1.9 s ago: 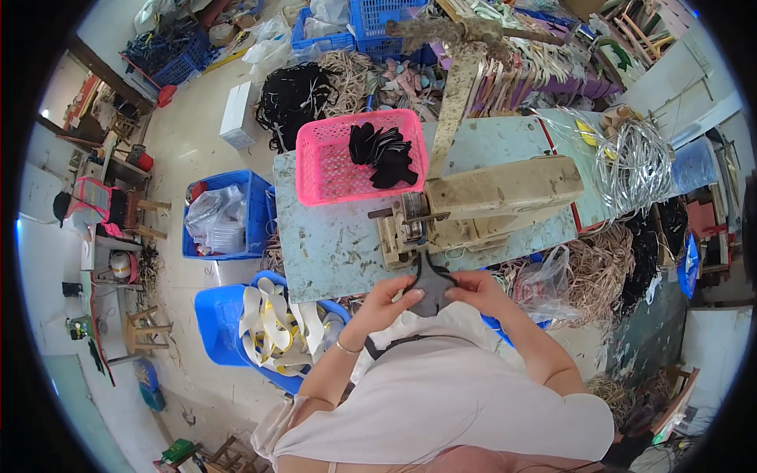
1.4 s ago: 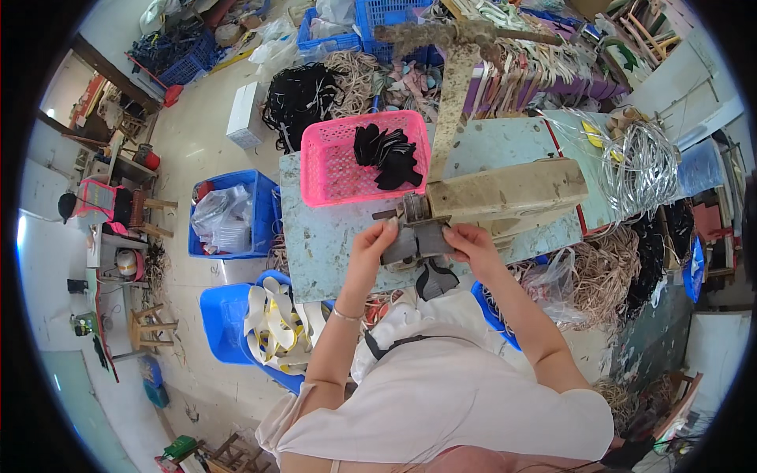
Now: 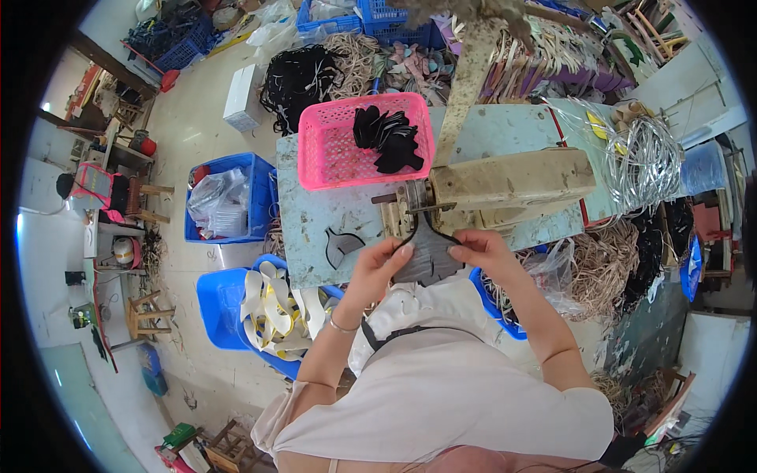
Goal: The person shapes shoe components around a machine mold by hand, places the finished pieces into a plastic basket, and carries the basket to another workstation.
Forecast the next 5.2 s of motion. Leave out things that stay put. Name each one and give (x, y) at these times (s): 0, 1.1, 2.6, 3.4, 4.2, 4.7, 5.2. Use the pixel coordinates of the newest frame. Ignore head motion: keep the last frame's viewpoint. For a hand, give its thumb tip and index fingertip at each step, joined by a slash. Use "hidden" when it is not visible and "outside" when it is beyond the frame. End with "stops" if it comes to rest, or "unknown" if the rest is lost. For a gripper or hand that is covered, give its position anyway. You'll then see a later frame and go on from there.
gray shoe piece with black edging: (427, 254) (342, 244) hidden hidden hidden hidden hidden
gray shoe piece with black edging: hidden (431, 265) (338, 239) (340, 244) (340, 244) hidden hidden
gray shoe piece with black edging: hidden hidden (427, 267) (431, 271) (374, 207) (346, 246) (345, 247)
left hand: (405, 250)/(408, 256) (363, 249)/(357, 244) (323, 240)/(323, 237) (418, 267)/(422, 271) (351, 213)/(354, 205) (337, 248)/(326, 243) (425, 274)/(420, 260)
right hand: (450, 253)/(452, 254) (440, 277)/(449, 276) (432, 273)/(442, 271) (449, 278)/(445, 266) (440, 235)/(440, 232) (439, 275)/(442, 257) (447, 266)/(447, 257)

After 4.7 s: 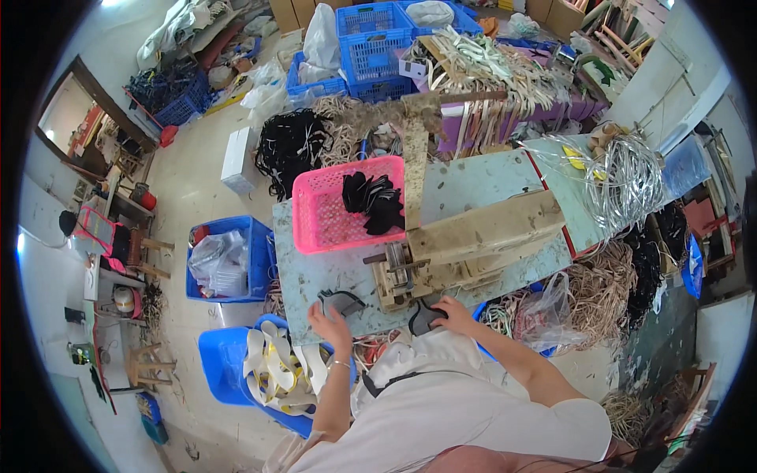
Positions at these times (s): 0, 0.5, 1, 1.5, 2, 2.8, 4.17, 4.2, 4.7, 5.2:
gray shoe piece with black edging: (426, 318) (426, 314) (427, 315) (428, 315) (424, 315) (407, 304) (335, 300) (335, 300) (335, 300) hidden
gray shoe piece with black edging: hidden hidden hidden hidden hidden hidden (416, 314) (414, 310) (381, 270) (336, 300)
left hand: (332, 306)/(322, 302) (419, 325)/(413, 312) (422, 328)/(414, 314) (425, 330)/(416, 312) (425, 327)/(416, 313) (387, 295)/(394, 308) (394, 313)/(401, 316) (392, 308)/(399, 312) (368, 257)/(382, 260) (327, 314)/(309, 301)
right hand: (433, 324)/(433, 307) (439, 315)/(438, 307) (443, 321)/(444, 311) (439, 326)/(439, 308) (440, 324)/(440, 314) (433, 301)/(424, 302) (431, 311)/(421, 307) (431, 306)/(421, 306) (430, 253)/(420, 261) (515, 296)/(508, 299)

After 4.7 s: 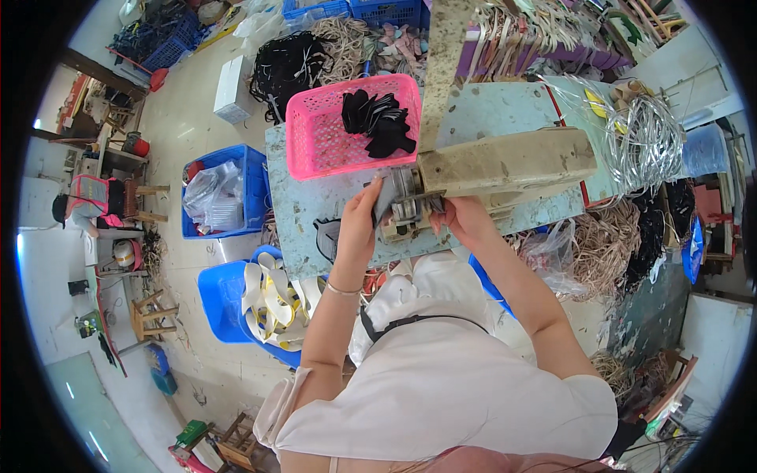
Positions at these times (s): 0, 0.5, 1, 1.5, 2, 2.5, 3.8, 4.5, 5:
pink plastic basket: (352, 125) (352, 125) (352, 125) (352, 125) (335, 143) (237, 354) outside outside outside
gray shoe piece with black edging: (386, 199) (334, 230) (297, 211) (329, 151) (313, 172) (261, 349) outside outside outside
left hand: (371, 183)/(387, 188) (325, 245)/(305, 232) (309, 220)/(287, 205) (314, 162)/(310, 133) (300, 203)/(298, 198) (289, 362)/(282, 360) outside outside outside
right hand: (443, 183)/(431, 191) (523, 237)/(515, 239) (535, 221)/(529, 212) (541, 221)/(531, 209) (546, 223)/(531, 212) (485, 272)/(487, 275) outside outside outside

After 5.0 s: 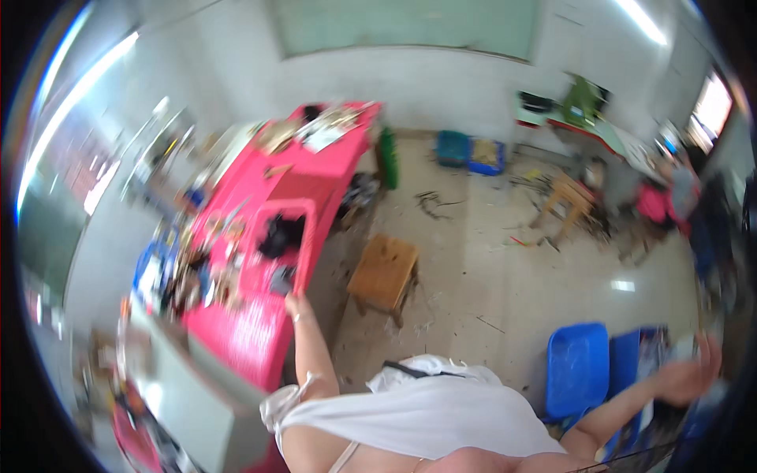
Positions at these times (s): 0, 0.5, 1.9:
pink plastic basket: (279, 246) (272, 220) (403, 83)
gray shoe piece with black edging: (282, 280) (272, 250) hidden
left hand: (299, 287)/(294, 291) (278, 251)/(279, 250) (473, 110)/(472, 112)
right hand: (698, 368)/(711, 350) (643, 252)/(648, 243) (553, 192)/(552, 196)

